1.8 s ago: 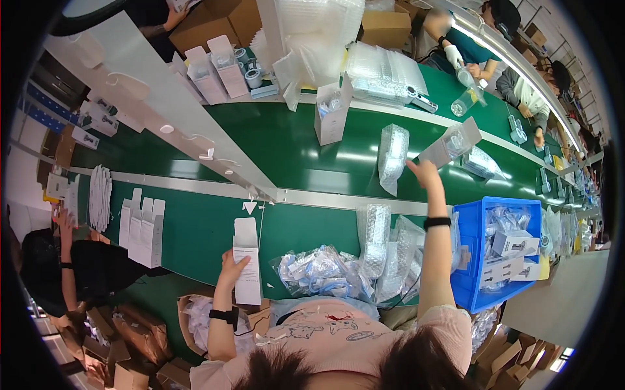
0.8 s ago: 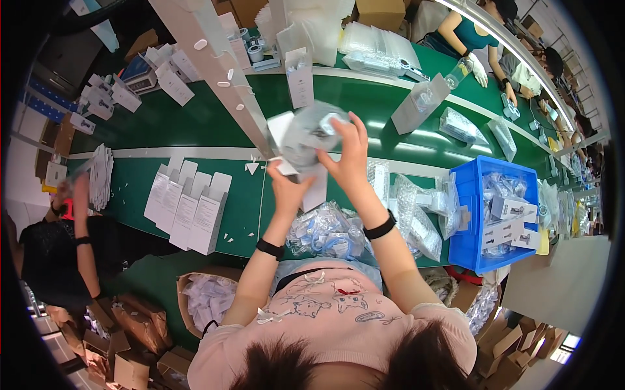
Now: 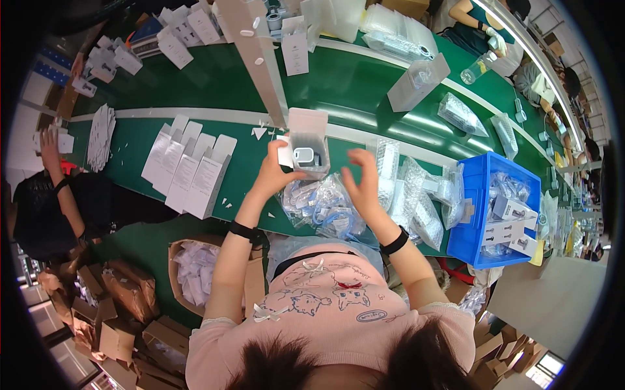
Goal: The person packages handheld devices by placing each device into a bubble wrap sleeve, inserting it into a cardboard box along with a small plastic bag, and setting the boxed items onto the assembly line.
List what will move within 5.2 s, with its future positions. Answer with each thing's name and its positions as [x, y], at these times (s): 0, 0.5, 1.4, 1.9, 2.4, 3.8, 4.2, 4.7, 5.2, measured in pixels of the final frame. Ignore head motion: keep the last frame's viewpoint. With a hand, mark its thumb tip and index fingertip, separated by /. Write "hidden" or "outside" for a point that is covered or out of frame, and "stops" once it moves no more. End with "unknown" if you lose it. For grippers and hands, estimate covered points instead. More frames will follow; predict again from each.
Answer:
white cardboard box: [309, 146] [308, 154] [308, 146] [401, 111] [480, 113] [467, 113] stops
white cardboard box: [208, 180] [208, 180] [206, 180] [244, 184] [254, 205] [314, 145] [304, 159] [311, 164] [321, 152]
bubble-wrapped handheld device: [307, 154] [308, 155] [296, 157] [385, 128] [478, 114] hidden hidden hidden hidden
bubble-wrapped handheld device: [462, 115] [462, 115] [462, 115] [462, 115] [462, 115] [350, 119] [314, 146] [302, 144] [325, 145]
left hand: [304, 175]/[285, 146] [300, 155]/[293, 150] [237, 167]/[224, 151] [248, 204]/[235, 176] [264, 202]/[245, 178] [337, 161]/[303, 138] [323, 172]/[291, 150] [315, 171]/[281, 139] [314, 166]/[316, 153]
right hand: [332, 177]/[341, 157] [345, 181]/[347, 174] [303, 193]/[298, 158] [383, 153]/[393, 121] [471, 114]/[492, 122] [340, 124]/[377, 104] [311, 168]/[308, 139] [328, 158]/[325, 139] [341, 143]/[338, 144]

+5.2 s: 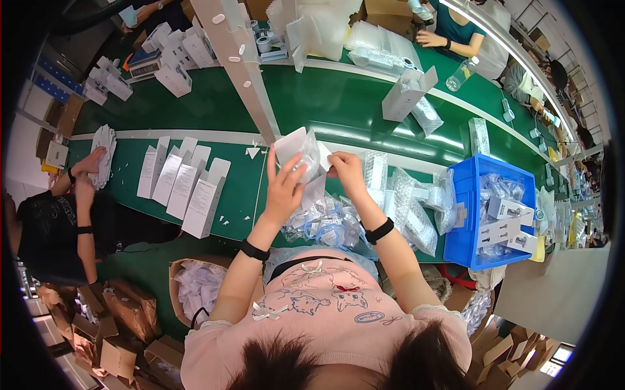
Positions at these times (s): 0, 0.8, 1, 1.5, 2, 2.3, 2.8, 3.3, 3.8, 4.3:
white cardboard box: [307, 166] [305, 153] [309, 152] [308, 152] [449, 99] [490, 122] [459, 108] stops
white cardboard box: [205, 201] [205, 201] [205, 201] [205, 199] [235, 199] [233, 212] [264, 193] [312, 143] [302, 146] [302, 155]
bubble-wrapped handheld device: [309, 158] [305, 152] [311, 149] [310, 155] [460, 109] [494, 124] hidden hidden hidden hidden
bubble-wrapped handheld device: [426, 115] [426, 115] [426, 115] [426, 115] [426, 115] [426, 115] [426, 115] [355, 91] [338, 109] [308, 161]
small plastic accessory bag: hidden [345, 183] [316, 148] hidden hidden hidden hidden hidden hidden hidden
left hand: [300, 179]/[300, 166] [296, 152]/[292, 150] [298, 151]/[294, 147] [234, 198]/[218, 175] [227, 206]/[217, 182] [236, 221]/[227, 192] [266, 216]/[267, 178] [312, 176]/[302, 145] [316, 171]/[290, 151] [314, 176]/[284, 157]
right hand: [326, 157]/[324, 157] [346, 194]/[346, 183] [339, 153]/[341, 143] [317, 174]/[327, 140] [433, 116]/[441, 116] [476, 122]/[495, 132] [408, 101]/[418, 94] [352, 104]/[360, 76] [335, 119]/[365, 103] [330, 188]/[334, 168]

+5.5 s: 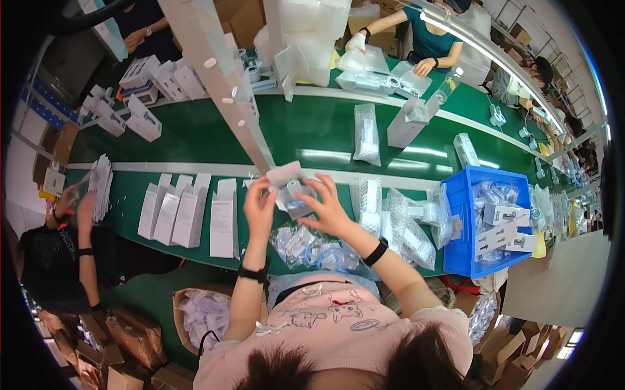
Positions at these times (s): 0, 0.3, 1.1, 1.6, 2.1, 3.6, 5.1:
white cardboard box: [291, 191] [308, 183] [449, 111] [351, 88] stops
white cardboard box: [225, 220] [229, 218] [253, 238] [270, 215] [297, 173] [299, 178] [463, 128]
white cardboard box: [191, 214] [191, 214] [191, 214] [191, 214] [191, 214] [191, 214] [254, 235]
bubble-wrapped handheld device: [294, 197] [310, 182] [452, 111] hidden hidden hidden hidden
bubble-wrapped handheld device: [366, 134] [366, 134] [366, 134] [328, 133] [355, 128] [303, 181] [472, 129]
small plastic accessory bag: [296, 206] [309, 197] hidden hidden hidden hidden hidden
left hand: [277, 195]/[267, 190] [237, 233]/[219, 205] [255, 237]/[237, 218] [275, 240]/[261, 209] [305, 202]/[282, 179] [287, 177]/[281, 180] [253, 232]/[238, 218]
right hand: [302, 217]/[298, 190] [310, 212]/[320, 171] [445, 126]/[467, 125] [321, 132]/[334, 111] [347, 136]/[370, 113] [322, 185]/[319, 180] [460, 129]/[478, 139]

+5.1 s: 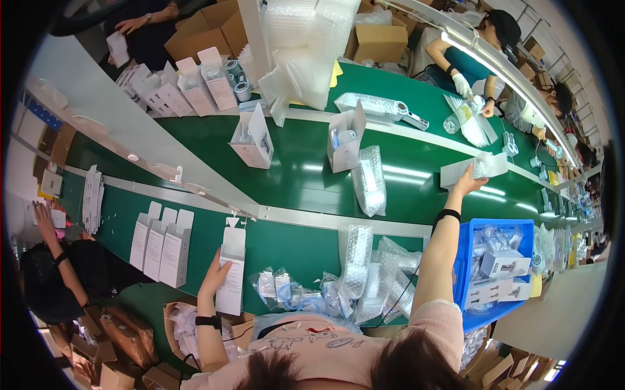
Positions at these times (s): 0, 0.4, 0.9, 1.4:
white cardboard box: [471, 172] [449, 171] stops
white cardboard box: [231, 272] [253, 260] [280, 234] [297, 222]
bubble-wrapped handheld device: [369, 180] [369, 180] [367, 193] [358, 211]
left hand: [233, 265]/[220, 248] [252, 277]/[241, 236] [285, 253]/[276, 215] [306, 239]/[285, 217]
right hand: [468, 163]/[486, 174] [379, 169]/[396, 162] [362, 193]/[379, 163] [367, 202]/[393, 182]

